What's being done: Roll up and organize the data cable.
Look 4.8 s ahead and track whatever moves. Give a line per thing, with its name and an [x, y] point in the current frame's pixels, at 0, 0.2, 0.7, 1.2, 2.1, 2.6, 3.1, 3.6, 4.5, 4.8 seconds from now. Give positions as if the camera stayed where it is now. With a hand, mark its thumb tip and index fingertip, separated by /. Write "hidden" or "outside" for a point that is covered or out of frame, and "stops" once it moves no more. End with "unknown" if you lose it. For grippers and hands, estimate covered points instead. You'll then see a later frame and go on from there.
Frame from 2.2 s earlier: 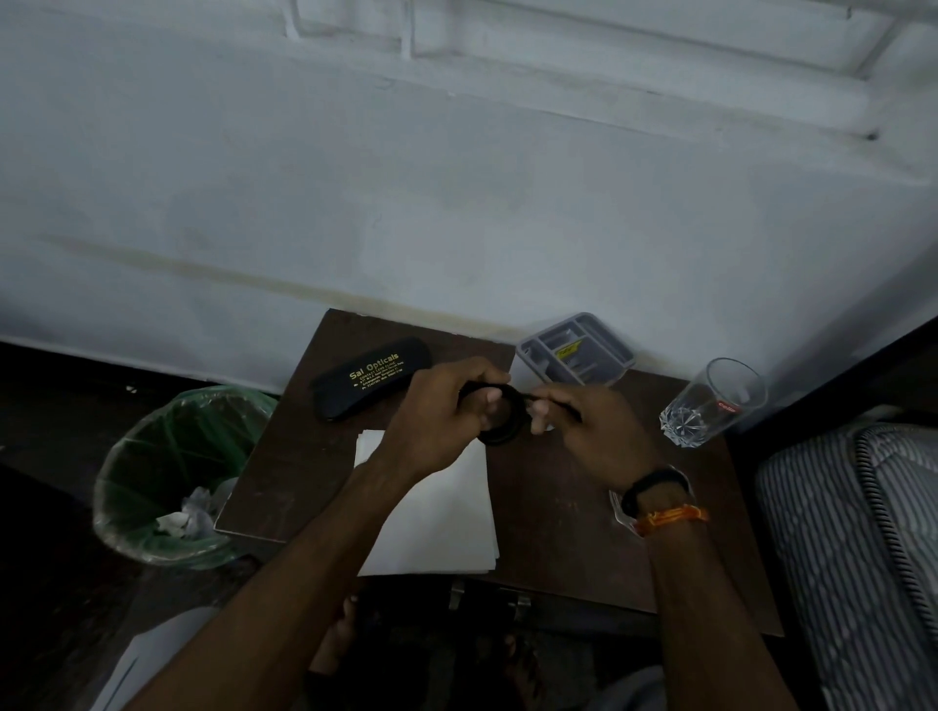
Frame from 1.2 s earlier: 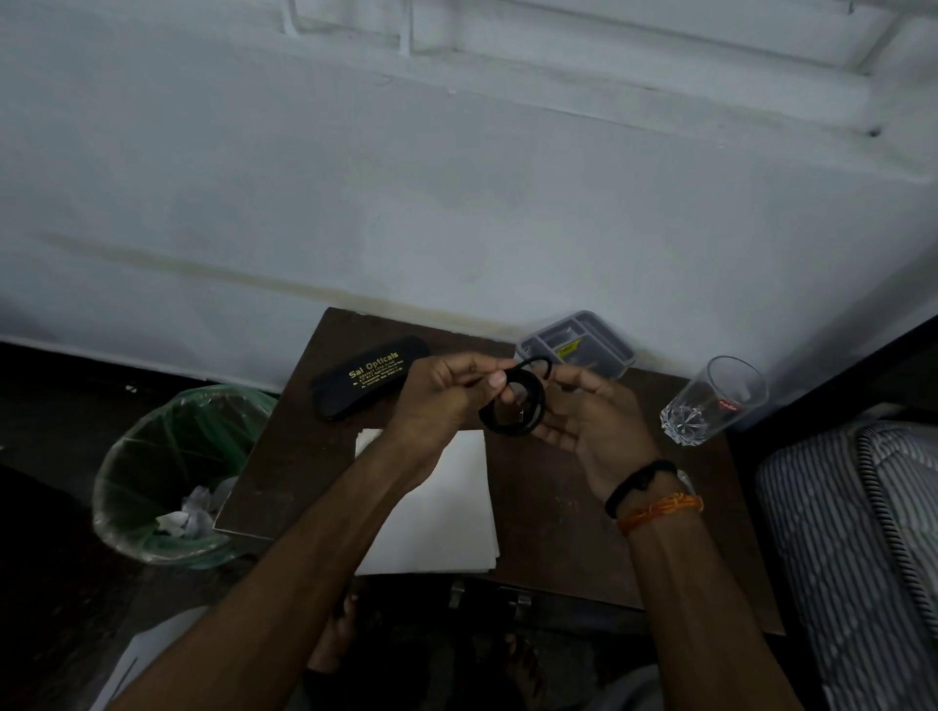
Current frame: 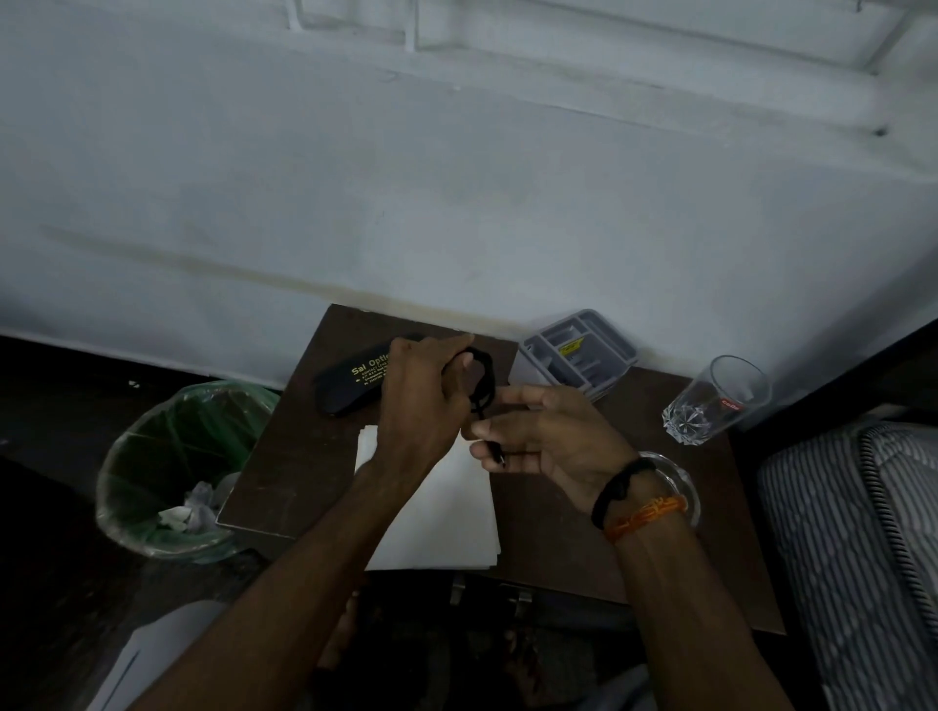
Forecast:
black data cable: [478, 383] [478, 381] [489, 385] [509, 385] [502, 367] [503, 382] [499, 388] [497, 408] [495, 410] [482, 399]
left hand: [456, 356]/[466, 337] [455, 375]/[469, 341] [473, 370]/[490, 362] [498, 383]/[507, 361] [490, 374]/[500, 359] [498, 383]/[508, 365] [490, 370]/[508, 359] [477, 388]/[476, 393] [466, 401]/[455, 409] [440, 414]/[429, 421]
right hand: [479, 431]/[480, 404] [508, 429]/[491, 400] [527, 403]/[521, 405] [537, 400]/[526, 375] [540, 369]/[520, 345] [501, 398]/[495, 381] [505, 408]/[486, 391] [499, 422]/[496, 396] [500, 408]/[507, 414] [483, 395]/[489, 399]

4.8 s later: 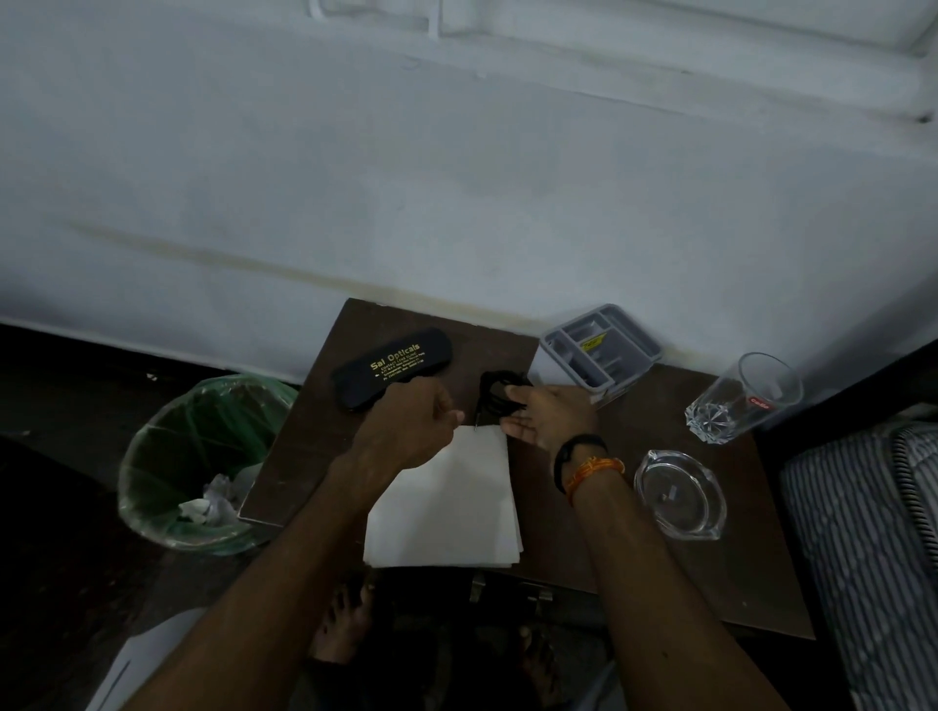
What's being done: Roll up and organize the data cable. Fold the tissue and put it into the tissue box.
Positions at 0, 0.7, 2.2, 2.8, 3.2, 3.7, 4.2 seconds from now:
black data cable: [501, 394] [461, 368] [471, 372] stops
grey plastic organizer box: [596, 353] [596, 353] [594, 368] [591, 383] stops
left hand: [459, 410]/[447, 416] [452, 430]/[440, 414] [522, 423]/[527, 357] [452, 440]/[444, 404] [431, 489]/[428, 412] stops
right hand: [502, 391]/[507, 394] [477, 356]/[480, 384] [555, 399]/[551, 391] [511, 448]/[521, 445] [469, 485]/[500, 453] [465, 527]/[474, 485] [475, 471]/[472, 452]

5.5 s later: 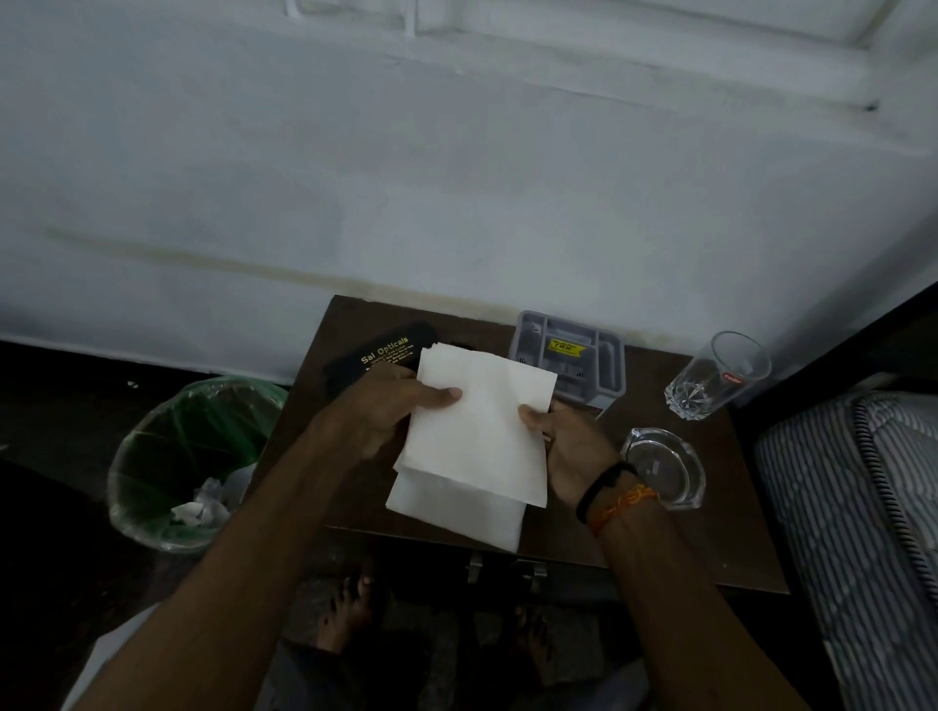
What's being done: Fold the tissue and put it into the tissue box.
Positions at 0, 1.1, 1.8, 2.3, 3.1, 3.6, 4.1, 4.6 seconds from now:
stack of white tissues: [478, 422] [485, 405] [510, 395] [561, 402] [634, 437] [620, 427] [611, 433] [618, 443]
left hand: [460, 403]/[446, 399] [452, 403]/[462, 383] [499, 418]/[502, 370] [524, 395]/[525, 369] [600, 437]/[597, 411] [621, 436]/[608, 406] [628, 413]/[616, 388] [625, 400]/[609, 358]
right hand: [520, 414]/[511, 402] [517, 407]/[508, 399] [511, 424]/[521, 374] [553, 426]/[573, 378] [601, 456]/[645, 430] [606, 443]/[622, 403] [642, 391]/[591, 391] [668, 384]/[579, 381]

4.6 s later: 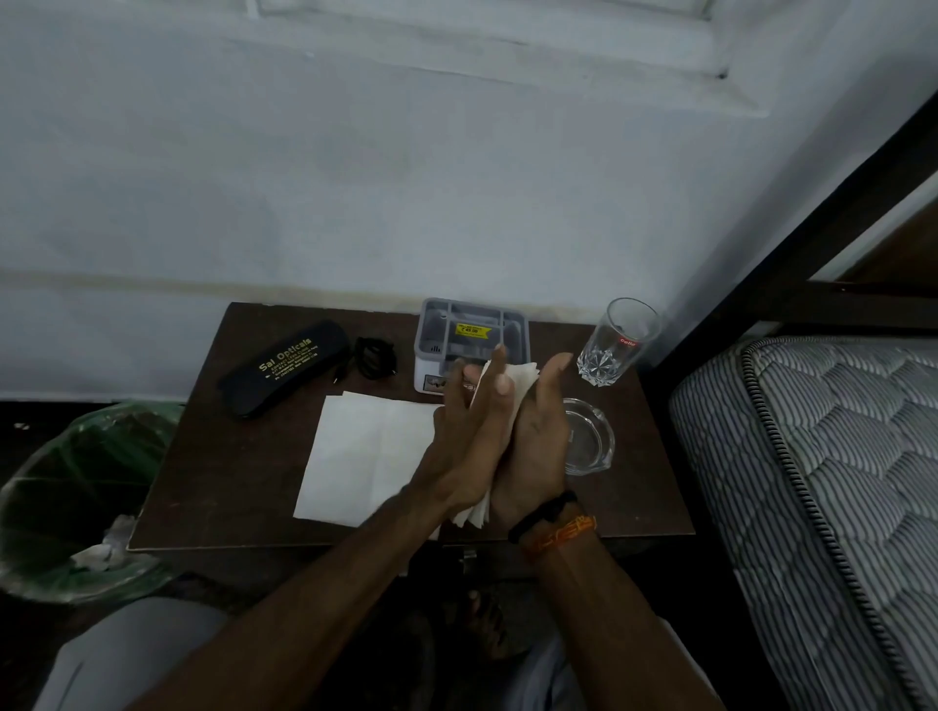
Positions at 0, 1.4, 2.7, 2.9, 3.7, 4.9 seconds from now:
stack of white tissues: [507, 418] [521, 412] [463, 408] [457, 415] [439, 392] [494, 254]
left hand: [507, 375]/[500, 336] [494, 437]/[507, 388] [487, 381]/[479, 357] [472, 360]/[467, 349] [448, 327]/[434, 321] [473, 288]/[459, 279]
right hand: [551, 354]/[479, 362] [520, 425]/[524, 409] [467, 403]/[456, 383] [461, 420]/[453, 398] [452, 421]/[450, 400] [492, 291]/[515, 305]

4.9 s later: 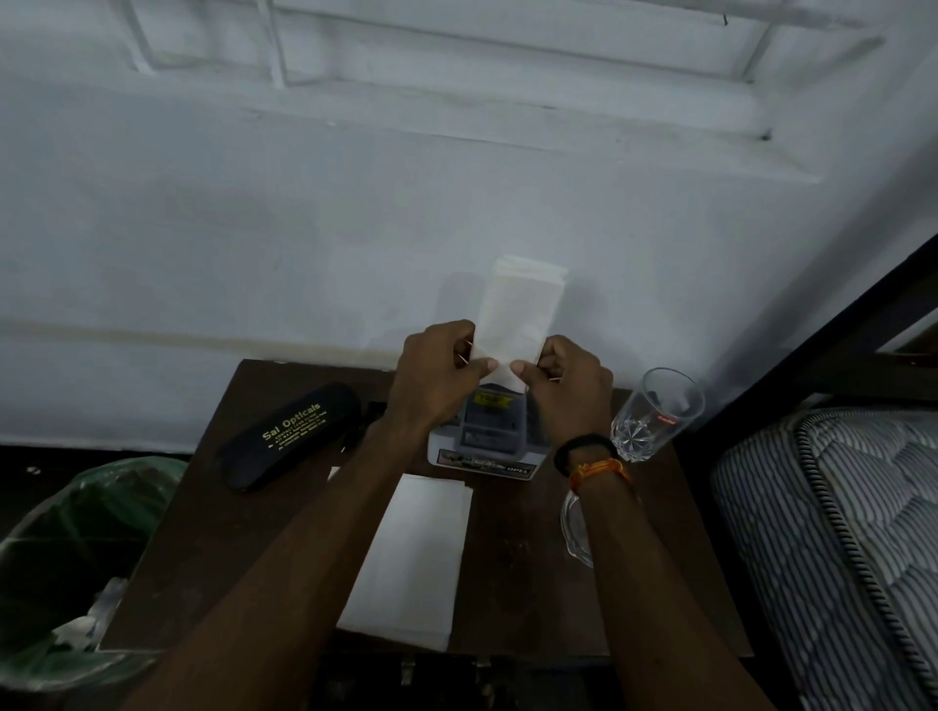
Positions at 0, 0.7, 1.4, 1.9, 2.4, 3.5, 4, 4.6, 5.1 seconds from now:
stack of white tissues: [517, 321] [524, 326] [522, 330] [510, 331] [510, 347] [508, 355] stops
stack of white tissues: [409, 554] [409, 554] [409, 554] [409, 554] [409, 554] [409, 554] [409, 554] [387, 564] [400, 558]
left hand: [494, 357]/[479, 346] [489, 358]/[474, 366] [489, 373]/[473, 368] [497, 359]/[477, 346] [493, 359]/[478, 360] [468, 371]/[452, 345] [370, 460]/[355, 458] [374, 539]/[328, 512] [391, 534]/[342, 495]
right hand: [515, 360]/[539, 376] [523, 373]/[539, 381] [520, 376]/[533, 381] [519, 347]/[531, 341] [519, 372]/[530, 378] [537, 367]/[555, 350] [462, 504]/[467, 498] [416, 560]/[471, 498] [430, 559]/[475, 522]

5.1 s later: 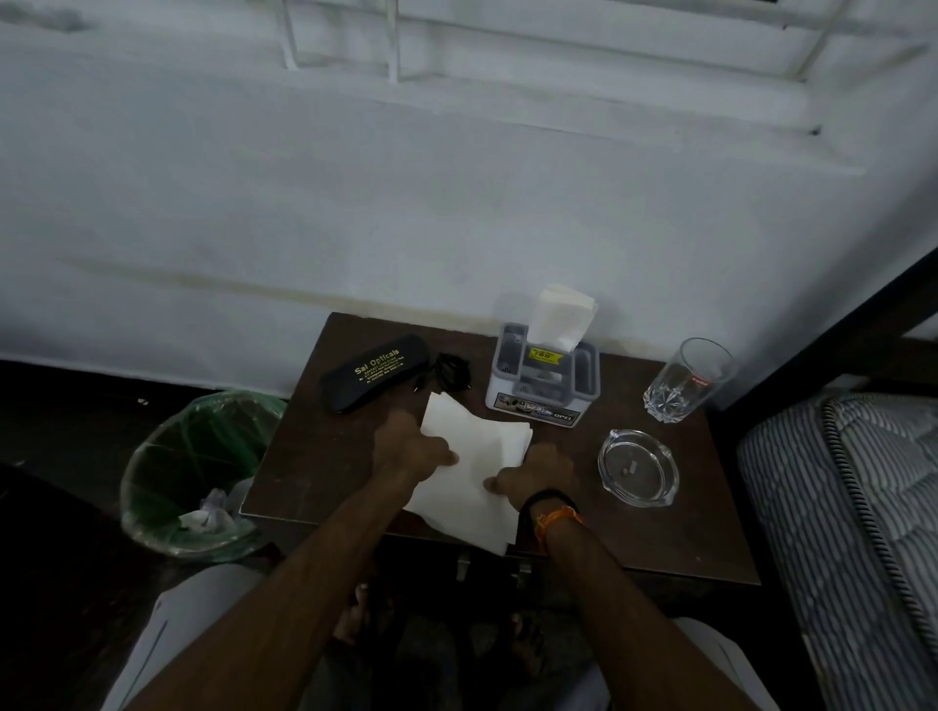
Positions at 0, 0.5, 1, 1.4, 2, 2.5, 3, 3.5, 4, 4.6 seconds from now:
stack of white tissues: [467, 469] [470, 436] [484, 391] [483, 415] [474, 410] [474, 395] [472, 394] [459, 391] [482, 400] [493, 414]
left hand: [458, 455]/[416, 424] [451, 441]/[457, 412] [466, 406]/[463, 372] [473, 439]/[467, 398] [468, 410]/[455, 378] [486, 407]/[464, 374] [491, 399]/[482, 377] [472, 353]/[474, 360] [530, 419]/[484, 374] [470, 449]/[493, 390]
right hand: [487, 480]/[524, 458] [482, 436]/[489, 432] [487, 409]/[506, 375] [480, 437]/[495, 398] [469, 420]/[488, 392] [477, 412]/[492, 390] [467, 407]/[468, 384] [434, 419]/[445, 372] [444, 391]/[459, 372] [487, 442]/[477, 397]

